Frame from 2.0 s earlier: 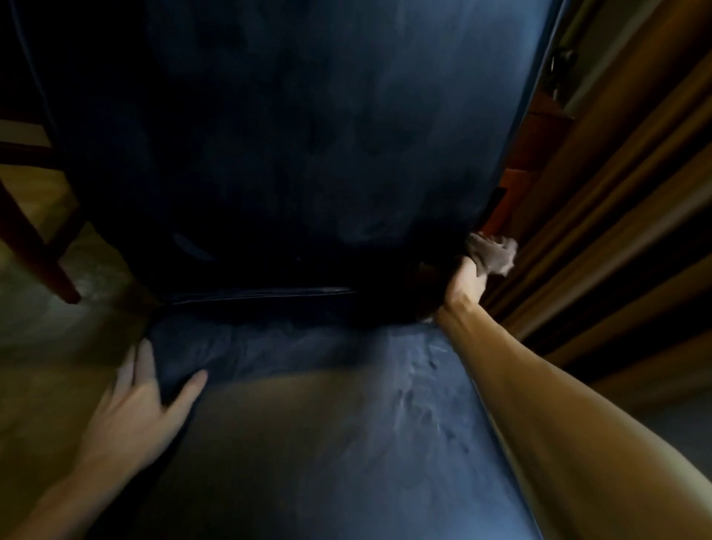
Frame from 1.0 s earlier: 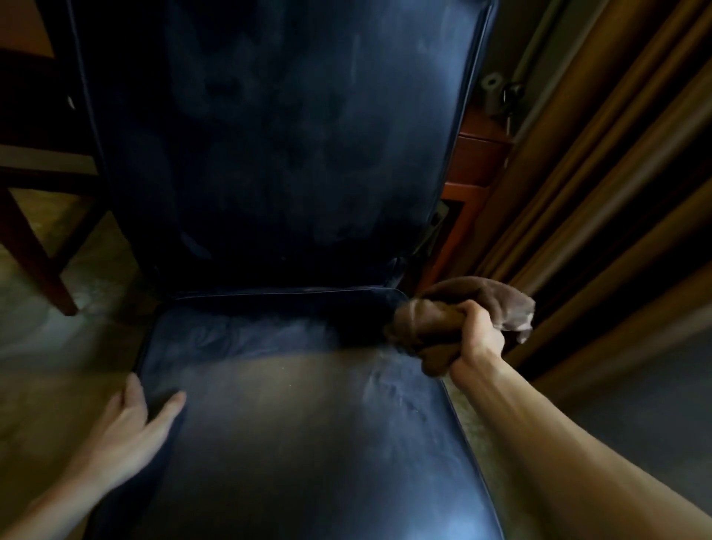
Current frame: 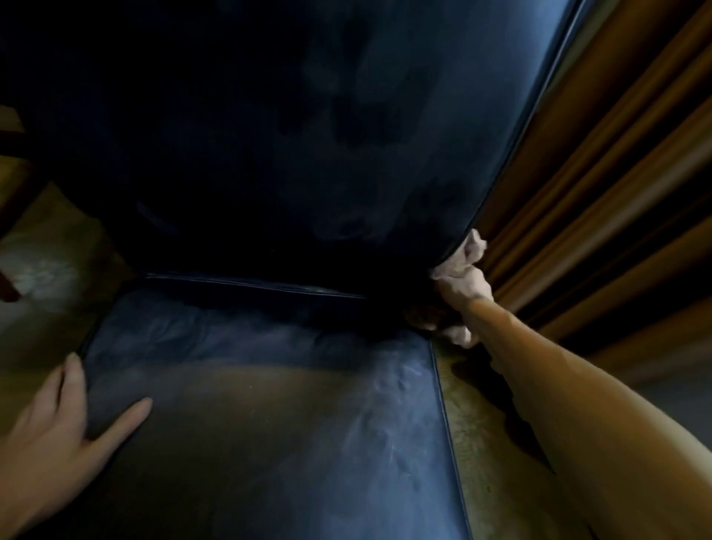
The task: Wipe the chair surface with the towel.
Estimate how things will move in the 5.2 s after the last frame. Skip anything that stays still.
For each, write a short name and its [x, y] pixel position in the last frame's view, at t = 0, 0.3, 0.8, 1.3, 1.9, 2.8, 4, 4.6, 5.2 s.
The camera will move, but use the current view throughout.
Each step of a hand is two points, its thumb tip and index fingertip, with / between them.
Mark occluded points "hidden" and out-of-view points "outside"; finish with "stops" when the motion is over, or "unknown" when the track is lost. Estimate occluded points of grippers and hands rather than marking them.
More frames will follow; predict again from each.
brown towel: [447, 284] [444, 306] [456, 297] [481, 293] [408, 339] outside outside outside outside
left hand: [133, 417]/[86, 366] [141, 392]/[77, 343] unknown
right hand: [428, 273]/[441, 277] [439, 292]/[429, 294] [458, 277]/[428, 272] [440, 305]/[450, 301] [400, 370]/[408, 342] outside outside outside outside

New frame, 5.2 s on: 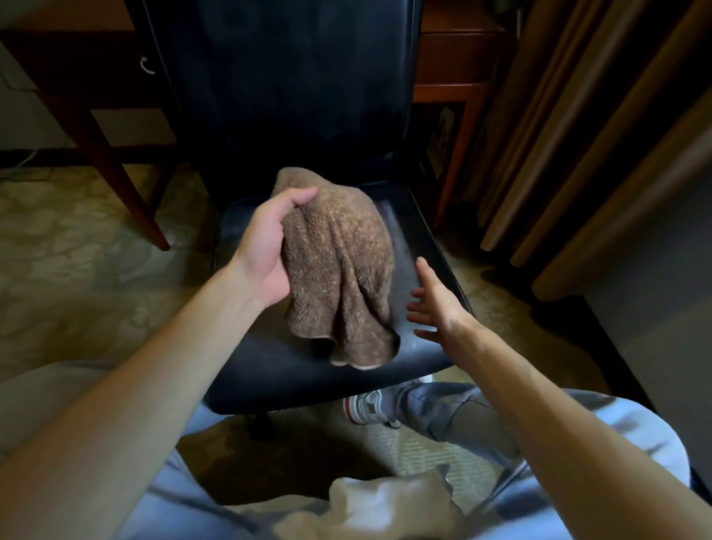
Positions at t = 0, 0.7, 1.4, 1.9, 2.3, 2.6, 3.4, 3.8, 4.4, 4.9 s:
brown towel: [337, 267] [353, 297] [347, 325] [353, 274] [343, 219] [341, 203] [367, 212] [371, 234] [330, 322] [292, 340]
black leather swivel chair: [309, 178] [309, 178] [309, 178] [309, 178] [309, 178] [309, 178] [325, 171] [337, 172] [390, 208] [378, 223]
left hand: [316, 191]/[345, 204] [315, 233]/[312, 240] [316, 306]/[307, 274] [338, 272]/[327, 245] [329, 213]/[318, 196] [327, 194]/[316, 180] [359, 200]/[358, 184] [366, 241]/[361, 217] [325, 336]/[319, 299] [291, 352]/[275, 312]
right hand: [416, 258]/[403, 289] [380, 266]/[397, 260] [327, 324]/[347, 286] [340, 276]/[346, 251] [331, 219]/[334, 199] [331, 203]/[330, 182] [363, 210]/[373, 195] [371, 236]/[381, 221] [323, 334]/[339, 312] [296, 353]/[297, 322]

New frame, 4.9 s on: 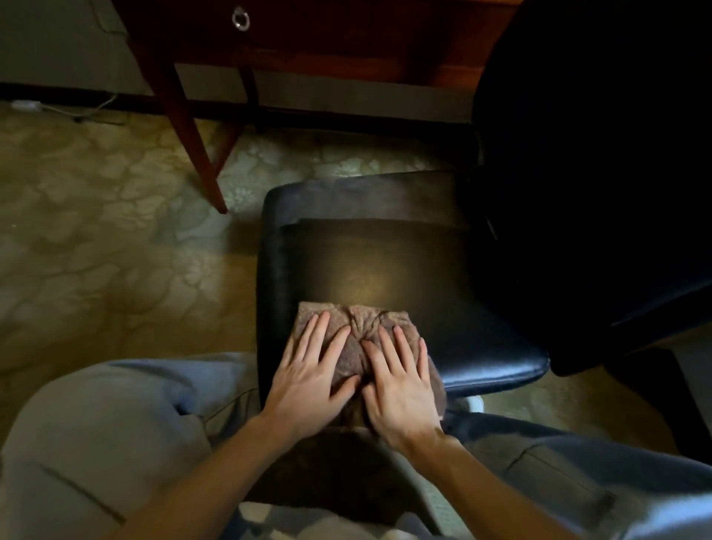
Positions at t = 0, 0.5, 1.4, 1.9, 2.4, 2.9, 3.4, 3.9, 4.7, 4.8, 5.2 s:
brown towel: [358, 359] [316, 280] [310, 198] [299, 279] [383, 367] [364, 353] [336, 260] [335, 199] [337, 296] [354, 318] [377, 345]
black leather swivel chair: [501, 256] [450, 239] [438, 214] [427, 195] [353, 186] [351, 185] [375, 168] [378, 170] [317, 185] [305, 196] [301, 214]
left hand: [357, 372]/[343, 322] [304, 281]/[279, 251] [293, 187]/[292, 177] [292, 290]/[278, 275] [379, 389]/[361, 354] [345, 365]/[330, 323] [316, 254]/[308, 225] [320, 185]/[318, 169] [323, 304]/[317, 285] [339, 330]/[333, 307] [355, 345]/[354, 310]
right hand: [363, 376]/[365, 337] [307, 275]/[300, 249] [301, 181]/[301, 176] [297, 292]/[293, 264] [383, 388]/[379, 347] [352, 358]/[345, 326] [325, 249]/[324, 229] [328, 186]/[332, 172] [332, 292]/[330, 268] [346, 313]/[344, 287] [367, 334]/[368, 305]

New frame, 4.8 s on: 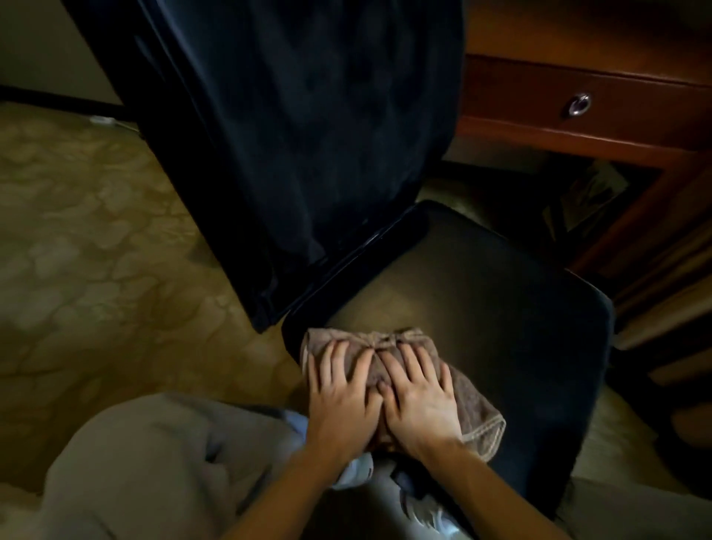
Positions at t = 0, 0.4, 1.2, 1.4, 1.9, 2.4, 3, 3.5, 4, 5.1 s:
brown towel: [392, 384] [416, 422] [408, 263] [417, 251] [415, 250] [413, 311] [363, 257] [456, 248] [524, 261] [413, 174]
black leather swivel chair: [356, 251] [348, 264] [438, 227] [450, 231] [447, 230] [419, 224] [402, 232] [433, 227] [433, 234] [426, 212]
left hand: [375, 397]/[368, 367] [392, 420]/[393, 375] [397, 254]/[394, 230] [408, 239]/[393, 221] [404, 240]/[394, 219] [395, 307]/[380, 270] [348, 255]/[331, 242] [453, 233]/[440, 223] [517, 250]/[507, 236] [401, 195]/[396, 159]
right hand: [384, 379]/[384, 347] [406, 409]/[408, 372] [407, 247]/[409, 230] [417, 235]/[414, 221] [410, 238]/[412, 222] [409, 305]/[412, 279] [357, 241]/[358, 234] [465, 221]/[466, 221] [529, 232]/[534, 237] [442, 205]/[434, 162]

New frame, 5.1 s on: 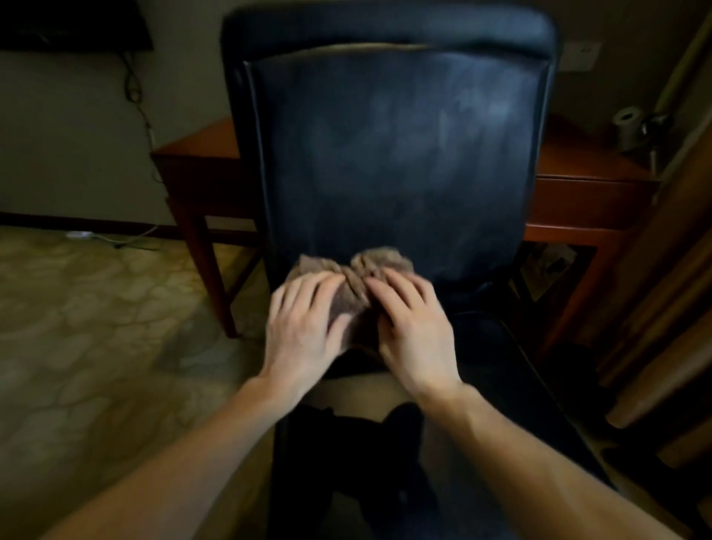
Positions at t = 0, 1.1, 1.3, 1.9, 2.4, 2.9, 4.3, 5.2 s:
brown towel: [354, 292] [338, 297] [339, 307] [345, 373] [353, 123] [325, 61] [371, 297] [439, 22]
black leather swivel chair: [389, 312] [389, 312] [389, 312] [389, 312] [389, 312] [383, 282] [396, 316] [396, 265]
left hand: [344, 313]/[336, 277] [321, 313]/[322, 291] [319, 323]/[325, 302] [334, 349]/[335, 334] [321, 147]/[329, 93] [304, 64]/[295, 12] [347, 321]/[348, 298] [400, 30]/outside
right hand: [386, 320]/[373, 279] [346, 309]/[337, 288] [348, 320]/[338, 301] [349, 356]/[349, 344] [380, 169]/[378, 100] [336, 70]/[323, 21] [378, 313]/[366, 297] [468, 32]/outside

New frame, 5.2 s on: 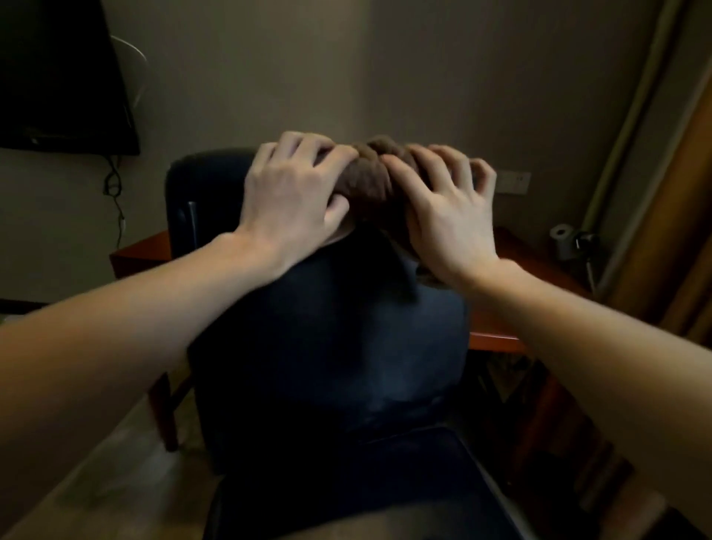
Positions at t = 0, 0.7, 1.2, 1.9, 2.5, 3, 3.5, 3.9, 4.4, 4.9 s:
brown towel: [373, 191] [376, 226] [403, 285] [393, 437] [413, 350] [441, 186] [408, 259] [351, 309] [381, 312] [485, 388]
black leather swivel chair: [339, 406] [350, 404] [366, 410] [354, 418] [356, 434] [352, 365] [319, 400] [220, 452] [279, 425] [378, 421]
left hand: [339, 197]/[346, 154] [357, 240]/[359, 194] [382, 310]/[381, 268] [355, 457]/[366, 429] [393, 362]/[402, 324] [412, 192]/[417, 161] [395, 274]/[401, 244] [339, 327]/[347, 298] [362, 323]/[379, 297] [458, 399]/[480, 378]
right hand: [398, 203]/[395, 154] [383, 240]/[390, 203] [408, 308]/[413, 273] [396, 454]/[379, 420] [447, 371]/[425, 321] [460, 186]/[446, 153] [427, 291]/[424, 258] [365, 351]/[367, 314] [406, 349]/[402, 311] [512, 424]/[508, 389]

